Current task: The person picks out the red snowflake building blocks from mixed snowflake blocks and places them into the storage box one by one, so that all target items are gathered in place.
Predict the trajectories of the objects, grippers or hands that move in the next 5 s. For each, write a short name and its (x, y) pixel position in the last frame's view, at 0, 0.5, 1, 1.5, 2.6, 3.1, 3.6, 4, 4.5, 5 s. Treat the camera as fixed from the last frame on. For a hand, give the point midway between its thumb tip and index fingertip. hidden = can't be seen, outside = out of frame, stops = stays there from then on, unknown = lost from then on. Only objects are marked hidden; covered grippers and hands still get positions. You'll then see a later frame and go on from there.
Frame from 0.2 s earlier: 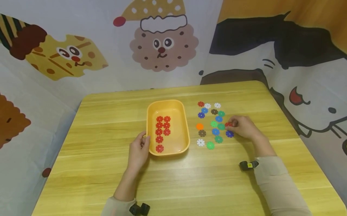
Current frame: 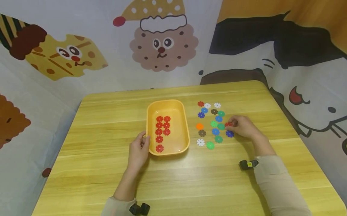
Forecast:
red snowflake block: (229, 125) (230, 124) (228, 123) (220, 119) (196, 122) (187, 124) (178, 127) (173, 127) (167, 131) (167, 137)
right hand: (228, 126) (228, 126) (226, 125) (219, 121) (195, 124) (185, 125) (176, 128) (170, 129) (164, 134) (165, 140)

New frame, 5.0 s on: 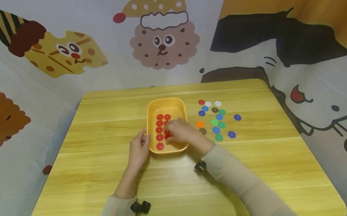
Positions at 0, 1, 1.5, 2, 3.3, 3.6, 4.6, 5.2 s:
red snowflake block: (202, 102) (202, 102) (202, 102) (202, 102) (194, 113) (194, 114) (192, 110) (178, 122)
right hand: (166, 138) (184, 108) (196, 100) (200, 105) (194, 114) (194, 115) (190, 113) (176, 124)

